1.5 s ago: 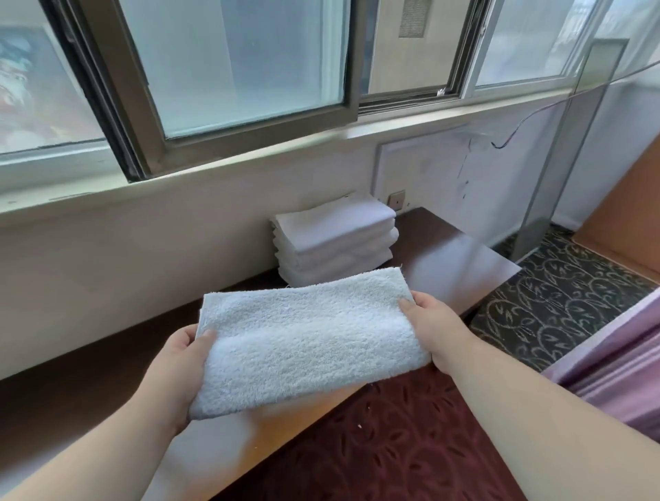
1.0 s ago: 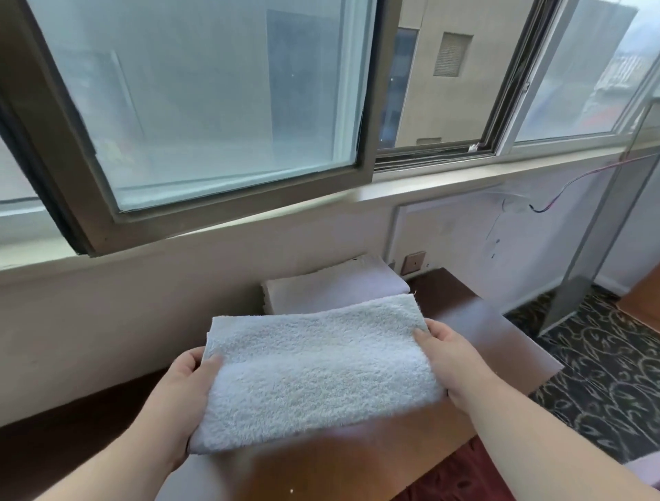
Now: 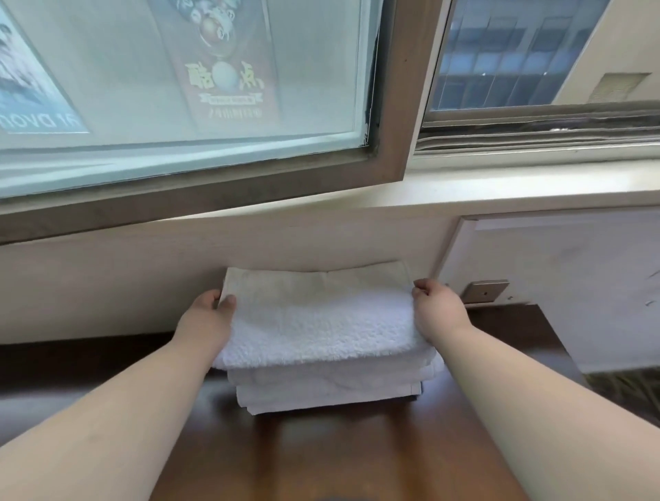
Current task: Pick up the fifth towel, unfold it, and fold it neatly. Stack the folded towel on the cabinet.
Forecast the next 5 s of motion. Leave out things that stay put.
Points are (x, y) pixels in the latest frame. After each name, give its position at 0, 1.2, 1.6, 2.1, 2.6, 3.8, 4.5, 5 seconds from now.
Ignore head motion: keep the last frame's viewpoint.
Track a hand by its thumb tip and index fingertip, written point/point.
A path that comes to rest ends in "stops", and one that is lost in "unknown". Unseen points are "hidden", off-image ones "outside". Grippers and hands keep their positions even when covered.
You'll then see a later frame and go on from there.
fluffy white folded towel: (322, 315) (325, 316) (325, 316) (328, 318) (328, 326) (150, 414) hidden hidden
left hand: (229, 293)/(223, 293) (303, 306)/(310, 284) (276, 300)/(268, 276) (242, 374)/(233, 359) (232, 364)/(235, 356) outside unknown
right hand: (418, 291)/(415, 286) (336, 302)/(335, 278) (358, 285)/(361, 270) (409, 363)/(425, 328) (425, 348)/(425, 347) outside unknown

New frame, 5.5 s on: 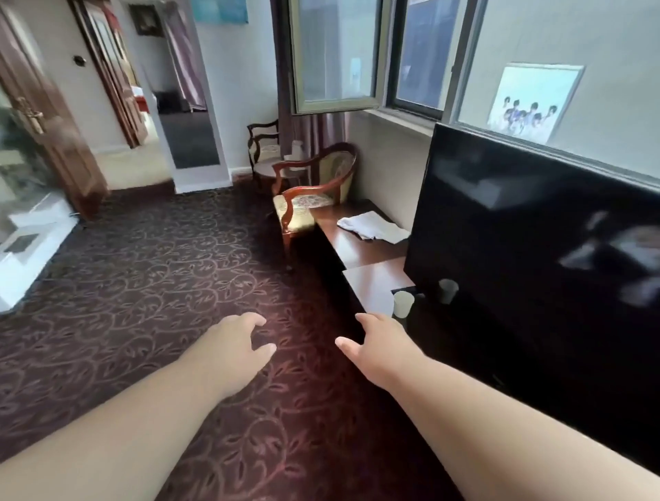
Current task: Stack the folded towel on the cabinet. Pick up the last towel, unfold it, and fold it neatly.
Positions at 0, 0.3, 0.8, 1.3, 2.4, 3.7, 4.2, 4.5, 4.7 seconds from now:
thin white frayed towel: (372, 227) (372, 227) (372, 227) (372, 227) (373, 214) (313, 208) (338, 296) (385, 461) outside
left hand: (275, 339)/(265, 315) (286, 259)/(283, 246) (294, 194)/(293, 189) (325, 190)/(328, 189) (360, 208)/(360, 210) (308, 191)/(316, 196) unknown
right hand: (339, 333)/(358, 311) (339, 260)/(354, 254) (335, 199)/(346, 199) (350, 201)/(362, 205) (357, 209)/(376, 208) (300, 161)/(311, 177) unknown

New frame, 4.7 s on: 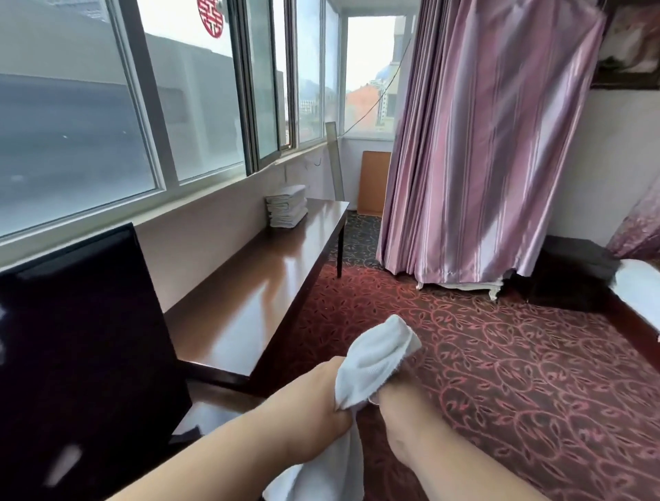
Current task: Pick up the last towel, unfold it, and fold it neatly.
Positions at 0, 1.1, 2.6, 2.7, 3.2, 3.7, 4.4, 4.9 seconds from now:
thin white frayed towel: (356, 390) (263, 252) (259, 270) (259, 268) (266, 271) (250, 272) (276, 269) (278, 267)
left hand: (343, 394)/(353, 374) (237, 228)/(239, 229) (249, 229)/(252, 231) (246, 226)/(250, 227) (258, 237)/(255, 240) (274, 252)/(273, 258) (258, 235)/(252, 236) (260, 237)/(258, 235)
right hand: (362, 375)/(356, 364) (267, 225)/(272, 230) (263, 247)/(263, 254) (268, 248)/(265, 252) (289, 244)/(292, 246) (287, 247)/(289, 247) (306, 244)/(305, 246) (303, 238)/(309, 240)

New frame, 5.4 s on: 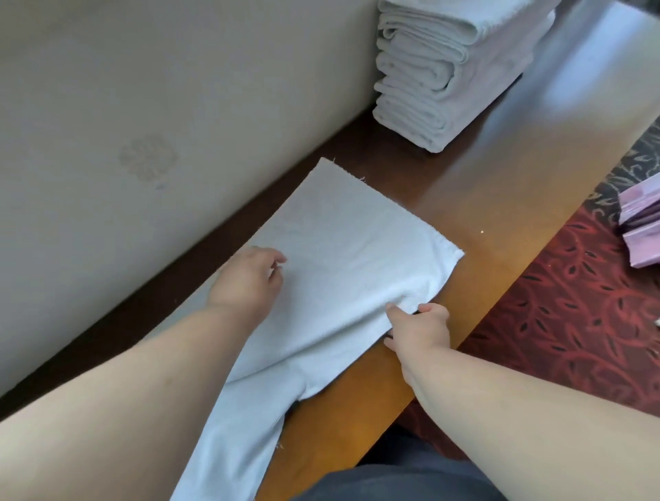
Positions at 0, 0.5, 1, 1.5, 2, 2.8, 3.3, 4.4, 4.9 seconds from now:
thin white frayed towel: (304, 305) (253, 354) (239, 375) (231, 392) (215, 416) (181, 466) (272, 412) (353, 289) (340, 286)
left hand: (276, 266)/(281, 257) (151, 403)/(157, 374) (85, 423)/(88, 417) (91, 442)/(73, 418) (66, 467)/(48, 441) outside/(10, 431) (115, 302)/(128, 304) (327, 163)/(332, 166) (273, 257)/(273, 237)
right hand: (391, 304)/(417, 307) (251, 415)/(263, 410) outside outside outside outside (355, 462)/(349, 471) (462, 259)/(443, 257) (393, 285)/(408, 246)

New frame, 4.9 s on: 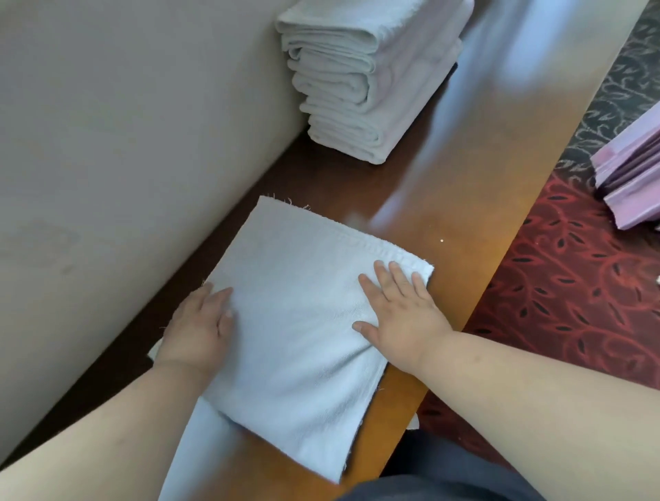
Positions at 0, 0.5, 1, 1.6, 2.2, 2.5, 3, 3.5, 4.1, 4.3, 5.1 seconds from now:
thin white frayed towel: (299, 331) (284, 325) (238, 429) (271, 453) (274, 416) (269, 423) (266, 427) (256, 419) (256, 419) (256, 419) (262, 423)
left hand: (224, 312)/(223, 289) (163, 425)/(146, 402) outside outside (141, 405)/(132, 392) (131, 413)/(123, 420) (120, 416)/(113, 429) (109, 414)/(82, 394) (228, 472)/(177, 450) outside/(248, 497) outside
right hand: (355, 317)/(365, 270) (337, 281)/(327, 239) (298, 353)/(308, 313) (410, 405)/(410, 386) (256, 273)/(249, 265) (259, 265)/(256, 261) (258, 263)/(262, 265) (240, 264)/(226, 253) (292, 349)/(287, 301) (337, 447)/(306, 398) (407, 397)/(407, 397)

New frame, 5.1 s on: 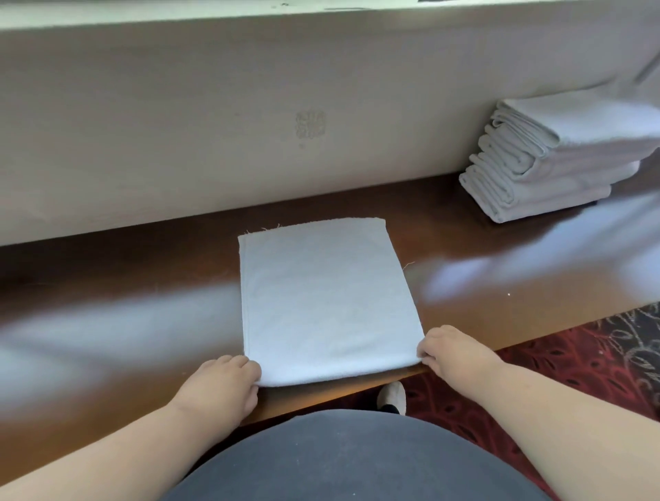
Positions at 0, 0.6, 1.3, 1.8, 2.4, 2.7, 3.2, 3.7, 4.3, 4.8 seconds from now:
thin white frayed towel: (325, 300) (323, 264) (319, 249) (319, 249) (318, 250) (318, 253) (308, 295) (425, 264) (628, 185) outside
left hand: (257, 377)/(253, 379) (235, 244)/(235, 248) (267, 222)/(250, 199) (274, 265)/(259, 242) (255, 249)/(226, 248) (258, 250)/(248, 258) (231, 289)/(227, 289) (333, 233)/(328, 241) (505, 179)/(522, 138) (569, 76)/(583, 30)
right hand: (423, 355)/(421, 358) (403, 219)/(401, 213) (365, 202)/(373, 185) (363, 235)/(375, 214) (383, 226)/(404, 224) (372, 236)/(386, 241) (373, 290)/(380, 298) (520, 271)/(498, 247) outside outside

